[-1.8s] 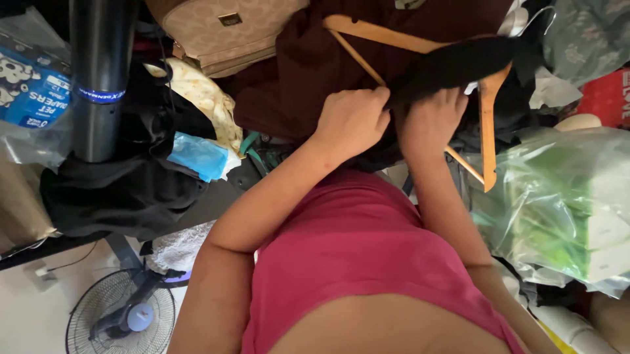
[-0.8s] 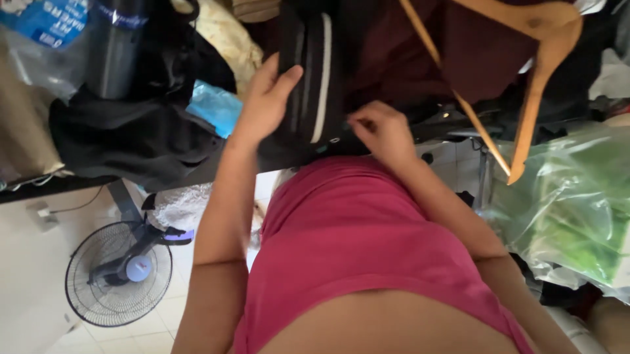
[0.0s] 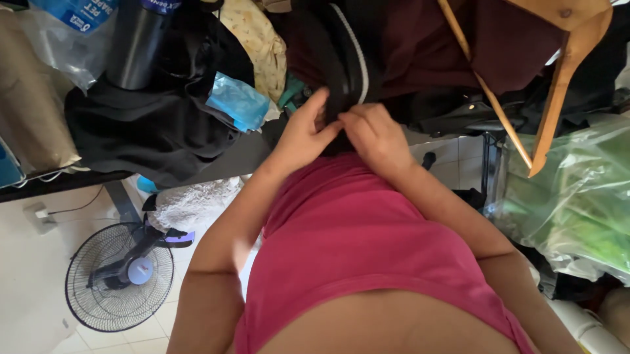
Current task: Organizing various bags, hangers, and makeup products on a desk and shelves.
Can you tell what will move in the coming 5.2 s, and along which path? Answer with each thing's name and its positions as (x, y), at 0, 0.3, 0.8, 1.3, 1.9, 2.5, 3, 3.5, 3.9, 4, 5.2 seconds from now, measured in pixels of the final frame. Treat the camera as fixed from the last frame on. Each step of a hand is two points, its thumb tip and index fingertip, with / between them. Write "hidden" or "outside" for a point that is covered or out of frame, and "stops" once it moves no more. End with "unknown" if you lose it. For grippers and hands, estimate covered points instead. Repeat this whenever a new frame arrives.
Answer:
black waist bag with reflective stripe: (343, 69) (332, 71) (334, 103) (350, 105) (368, 113) (368, 100) (372, 103) (358, 86) (394, 67) (399, 59) (416, 62)
left hand: (340, 125)/(334, 93) (325, 134)/(326, 106) (281, 139)/(280, 126) (336, 88)/(335, 70) (352, 98)/(354, 82) (365, 98)/(354, 94) (361, 89)/(358, 85) (362, 86)/(349, 55) (326, 118)/(319, 115) (332, 105)/(323, 105) (345, 133)/(357, 96)
right hand: (349, 128)/(343, 115) (345, 127)/(343, 117) (384, 59)/(391, 49) (386, 85)/(385, 66) (396, 123)/(396, 106) (377, 109)/(381, 91) (376, 114)/(381, 97) (359, 121)/(370, 86) (457, 36)/(449, 18) (453, 49)/(441, 32) (381, 115)/(388, 104)

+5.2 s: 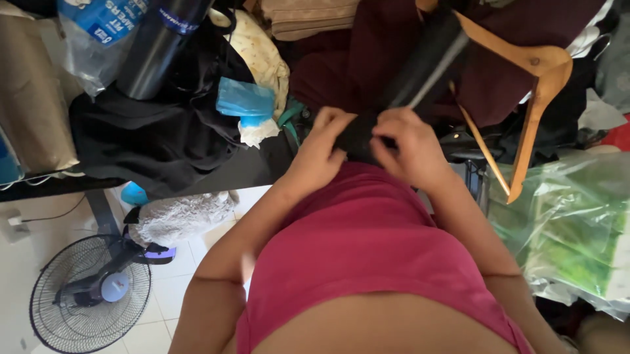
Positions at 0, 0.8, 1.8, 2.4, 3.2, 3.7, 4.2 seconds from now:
black waist bag with reflective stripe: (408, 90) (425, 80) (426, 85) (422, 81) (415, 111) (389, 160) (406, 199)
left hand: (341, 150)/(354, 117) (358, 144)/(357, 119) (344, 144)/(370, 102) (358, 141)/(353, 125) (347, 153)/(359, 149) (317, 141)/(334, 139) (373, 226)/(400, 205)
right hand: (376, 135)/(383, 125) (378, 146)/(379, 136) (372, 150)/(370, 125) (366, 143)/(371, 130) (467, 101)/(493, 79) (458, 140)/(465, 109) (436, 127)/(376, 129)

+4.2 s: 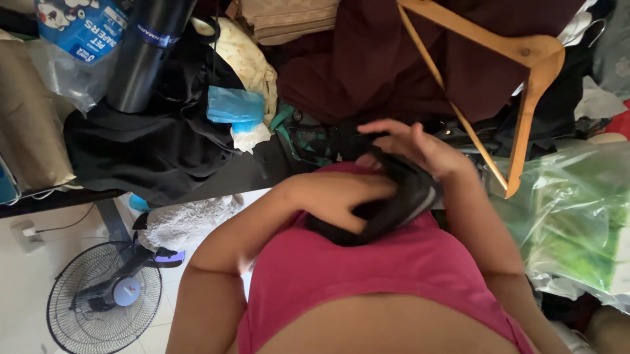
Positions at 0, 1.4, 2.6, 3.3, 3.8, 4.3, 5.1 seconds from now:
black waist bag with reflective stripe: (394, 202) (409, 78) (392, 116) (391, 129) (393, 132) (391, 137) (381, 134)
left hand: (362, 230)/(390, 207) (393, 74)/(388, 35) (377, 97)/(383, 79) (378, 111)/(383, 97) (381, 114)/(385, 100) (384, 123)/(387, 110) (373, 123)/(376, 112)
right hand: (419, 129)/(363, 132) (432, 56)/(463, 21) (401, 128)/(420, 76) (403, 145)/(413, 95) (408, 145)/(416, 95) (407, 158)/(410, 109) (386, 153)/(394, 103)

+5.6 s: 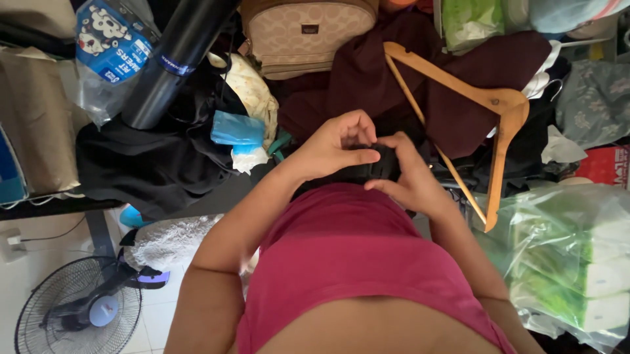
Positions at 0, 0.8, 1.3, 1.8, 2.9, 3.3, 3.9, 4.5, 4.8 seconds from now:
left hand: (376, 159)/(369, 142) (370, 181)/(371, 143) (361, 177)/(362, 139) (372, 186)/(383, 139) (361, 187)/(359, 153) (360, 182)/(364, 148) (349, 177)/(349, 144) stops
right hand: (364, 191)/(374, 146) (375, 180)/(379, 135) (392, 181)/(399, 144) (377, 183)/(373, 142) (418, 167)/(407, 168) (393, 179)/(381, 169) (368, 184)/(365, 141) (390, 177)/(387, 138) (382, 179)/(382, 141)

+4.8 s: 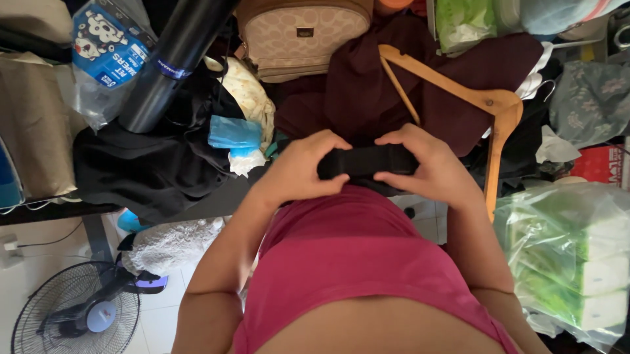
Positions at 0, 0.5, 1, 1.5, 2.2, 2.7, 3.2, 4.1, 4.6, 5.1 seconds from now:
black waist bag with reflective stripe: (366, 164) (369, 141) (351, 137) (329, 137) (339, 238) outside outside outside outside outside
left hand: (345, 180)/(346, 148) (347, 173)/(342, 116) (349, 187)/(317, 124) (297, 145)/(309, 117) (352, 207)/(367, 185) outside/(373, 350) outside outside outside outside
right hand: (381, 179)/(380, 141) (399, 145)/(405, 119) (376, 139)/(362, 103) (352, 140)/(356, 108) (346, 257)/(361, 247) outside outside outside outside outside

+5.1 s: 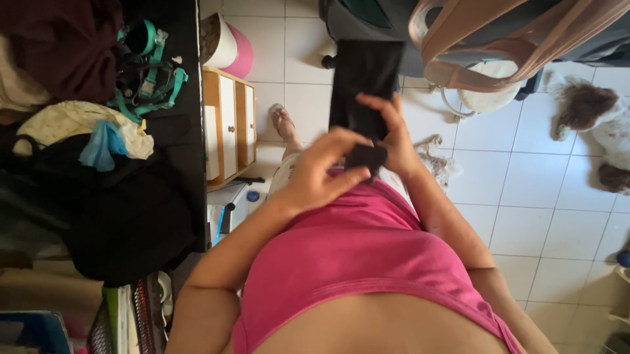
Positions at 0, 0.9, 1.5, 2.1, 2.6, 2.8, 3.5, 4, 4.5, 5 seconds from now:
black waist bag with reflective stripe: (364, 103) (292, 115) (275, 122) (254, 107) (241, 93) (222, 80) (205, 82) (224, 107) (212, 98) hidden
left hand: (366, 172)/(366, 147) (314, 139)/(291, 117) (258, 112)/(248, 106) (245, 107)/(240, 98) (241, 101)/(234, 94) (237, 107)/(219, 96) (222, 98)/(209, 85) (205, 97)/(194, 89) (205, 109)/(197, 101) (232, 121)/(224, 117)
right hand: (353, 137)/(365, 99) (308, 157)/(300, 121) (276, 121)/(287, 119) (253, 104)/(258, 89) (241, 92)/(244, 80) (229, 86)/(221, 70) (220, 88)/(212, 74) (193, 84)/(190, 84) (181, 87)/(174, 78) (197, 87)/(189, 74)

